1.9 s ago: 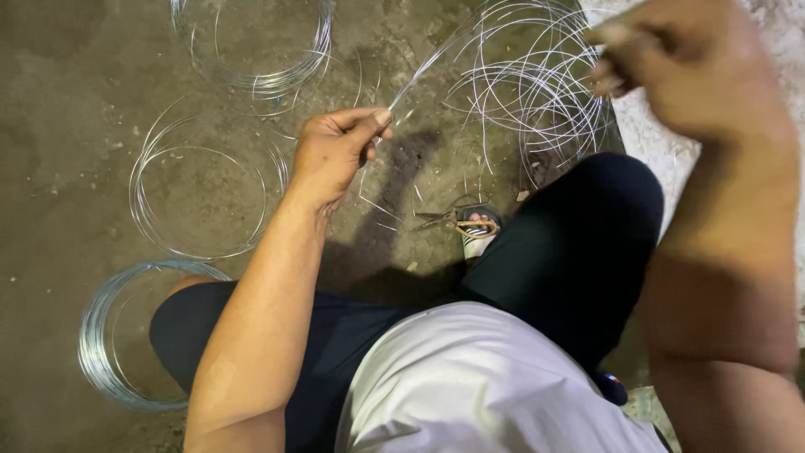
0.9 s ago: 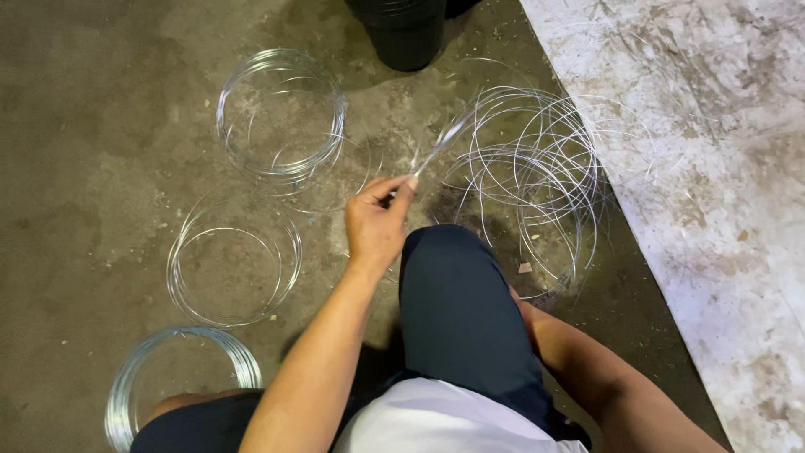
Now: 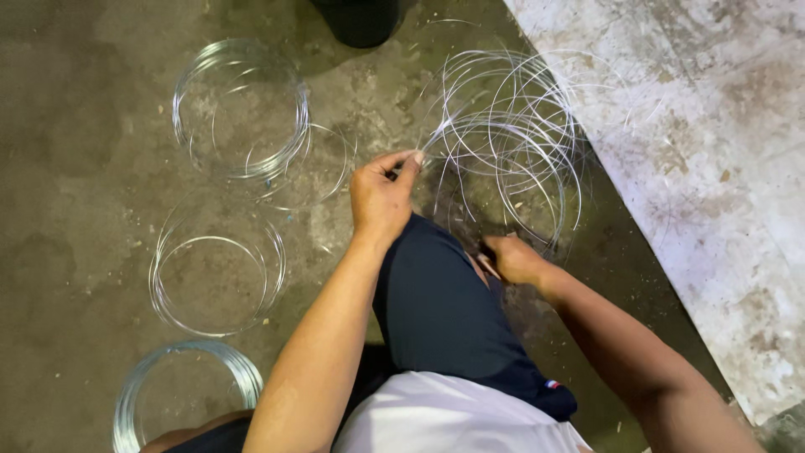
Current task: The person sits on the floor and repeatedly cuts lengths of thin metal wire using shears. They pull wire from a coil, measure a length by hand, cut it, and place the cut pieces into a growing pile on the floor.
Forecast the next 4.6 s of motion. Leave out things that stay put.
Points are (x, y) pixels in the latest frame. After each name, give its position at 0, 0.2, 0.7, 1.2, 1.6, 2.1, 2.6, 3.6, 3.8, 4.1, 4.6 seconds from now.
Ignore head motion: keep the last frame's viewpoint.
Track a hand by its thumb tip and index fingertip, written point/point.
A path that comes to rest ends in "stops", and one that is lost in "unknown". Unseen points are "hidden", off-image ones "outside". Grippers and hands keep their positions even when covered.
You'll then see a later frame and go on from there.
metal shears: (485, 252) (497, 231) (547, 273) (482, 202) (470, 184) (480, 184) (487, 226) (545, 329) stops
bunch of thin wire strands: (434, 138) (441, 133) (444, 136) (460, 139) (463, 145) (470, 151) (472, 146) (443, 107) (446, 104) (431, 72) (331, 77)
left hand: (420, 158)/(417, 154) (427, 156)/(424, 152) (431, 153)/(427, 149) (443, 159)/(438, 156) (445, 161)/(441, 161) (453, 165)/(454, 164) (458, 157)/(456, 161) (422, 122)/(425, 122) (431, 121)/(436, 117) (418, 110)/(426, 102) (282, 120)/(296, 118)
right hand: (480, 257)/(485, 255) (485, 250)/(496, 252) (530, 283)/(544, 280) (467, 220)/(470, 219) (453, 203)/(458, 198) (458, 203)/(467, 194) (474, 242)/(477, 238) (513, 197)/(519, 190) (483, 155)/(504, 109) (448, 129)/(477, 57) (475, 40)/(479, 48)

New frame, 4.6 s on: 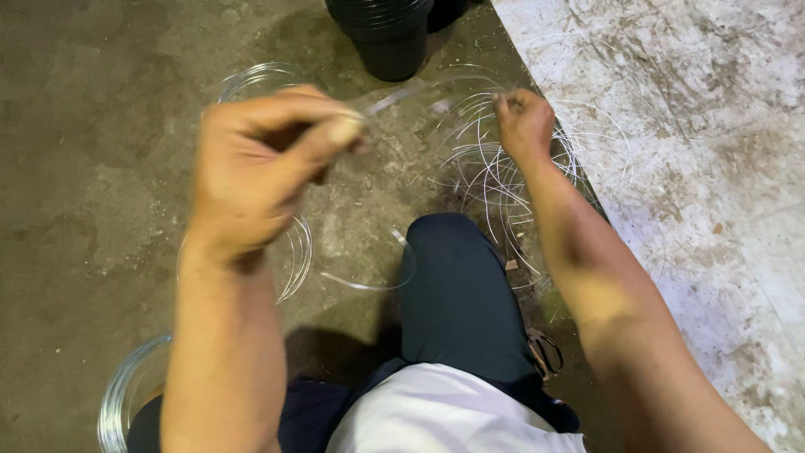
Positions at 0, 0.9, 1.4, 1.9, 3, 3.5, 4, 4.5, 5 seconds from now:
bunch of thin wire strands: (387, 102) (90, 162) (217, 206) (4, 248) (111, 238) (129, 240) (155, 227) (164, 229) (170, 228)
left hand: (346, 129)/(354, 130) (82, 177)/(92, 169) (188, 214)/(201, 207) outside (104, 210)/(118, 208) (85, 209)/(99, 206) (93, 196)/(107, 190) (103, 207)/(116, 200) (112, 208)/(122, 202)
right hand: (496, 96)/(499, 103) (539, 195)/(551, 188) (235, 209)/(176, 174) (305, 137)/(300, 131) (340, 142)/(331, 150) (322, 184)/(313, 189) (313, 207)/(306, 218) (288, 257)/(281, 270) (279, 273)/(279, 281)

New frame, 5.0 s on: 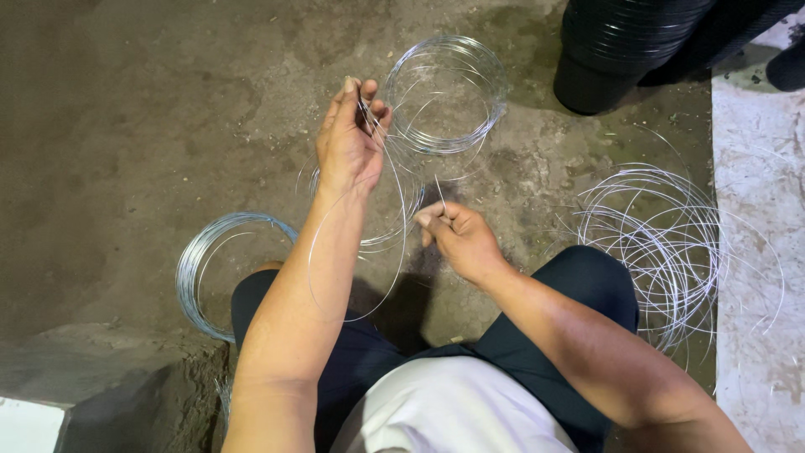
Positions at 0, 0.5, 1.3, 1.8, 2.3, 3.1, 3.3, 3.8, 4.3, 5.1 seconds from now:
bunch of thin wire strands: (374, 128) (386, 139) (390, 138) (352, 125) (409, 137) (428, 156) (414, 141) (469, 166) (498, 187) (465, 198)
left hand: (347, 87)/(354, 87) (360, 96)/(370, 96) (363, 91)/(372, 91) (329, 79)/(336, 82) (404, 114)/(410, 119) (419, 121)/(424, 126) (410, 118)/(413, 126) (456, 173)/(459, 179) (486, 206)/(488, 206) (460, 181)/(468, 184)
right hand: (426, 216)/(419, 222) (425, 224)/(420, 222) (389, 300)/(393, 289) (454, 342)/(457, 336) (539, 231)/(540, 215) (436, 299)/(437, 281) (430, 328)/(429, 309) (501, 197)/(480, 202) (507, 182)/(494, 179) (469, 211)/(464, 206)

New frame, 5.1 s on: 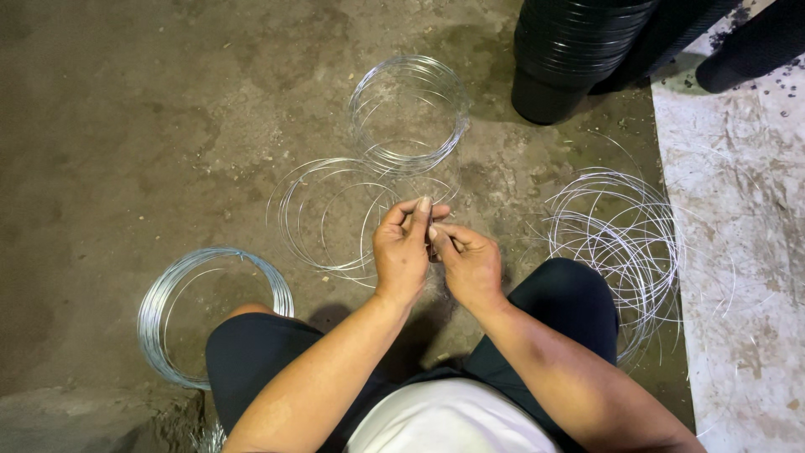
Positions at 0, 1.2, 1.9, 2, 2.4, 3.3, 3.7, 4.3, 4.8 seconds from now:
bunch of thin wire strands: (430, 220) (446, 213) (445, 208) (445, 209) (448, 211) (440, 193) (341, 87) (405, 4) (388, 28)
left hand: (423, 205)/(431, 207) (444, 216)/(455, 211) (440, 220)/(450, 218) (440, 221)/(450, 218) (443, 223)/(453, 220) (433, 198)/(448, 207) (324, 55)/(344, 49) outside (393, 64)/(417, 61)
right hand: (435, 232)/(430, 227) (442, 232)/(435, 228) (455, 219)/(448, 193) (456, 218)/(449, 195) (457, 218)/(449, 200) (453, 200)/(443, 192) (383, 163)/(372, 169) outside outside

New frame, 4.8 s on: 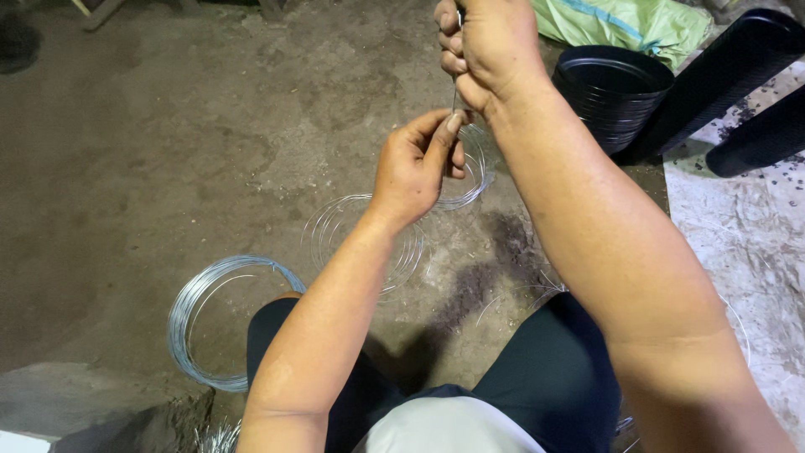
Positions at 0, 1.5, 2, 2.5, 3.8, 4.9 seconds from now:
bunch of thin wire strands: (455, 94) (457, 89) (458, 106) (414, 71) (451, 104) (456, 144)
left hand: (457, 119)/(473, 120) (427, 98)/(463, 116) (443, 148)/(458, 140) (414, 95)/(432, 89) (415, 118)/(446, 126) (425, 185)/(429, 185)
right hand: outside/(457, 6) (455, 51)/(441, 62) (453, 13)/(437, 24) (458, 8)/(431, 25) (450, 106)/(445, 113) (496, 85)/(494, 95)

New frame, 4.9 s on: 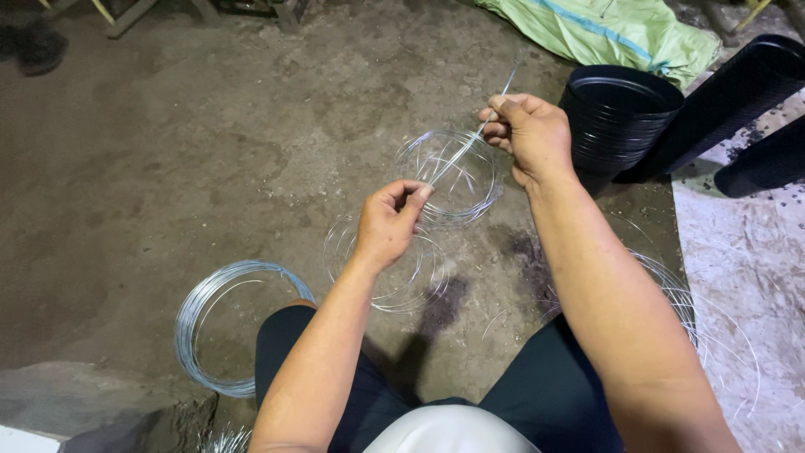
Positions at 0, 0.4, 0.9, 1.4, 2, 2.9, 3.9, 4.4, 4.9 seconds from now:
bunch of thin wire strands: (459, 154) (458, 158) (459, 161) (460, 186) (459, 203) (455, 205) (537, 226) (589, 283) (599, 298)
left hand: (428, 193)/(431, 193) (428, 189)/(433, 179) (431, 191)/(431, 188) (439, 205)/(440, 202) (440, 216)/(439, 214) (446, 215)/(451, 214) (519, 239)/(519, 238) (569, 290)/(570, 290) (580, 304)/(579, 304)
right hand: (499, 97)/(497, 106) (499, 102)/(496, 109) (495, 111)/(493, 117) (493, 149)/(496, 138) (485, 181)/(499, 148) (469, 236)/(463, 232) (610, 402)/(613, 412) outside outside

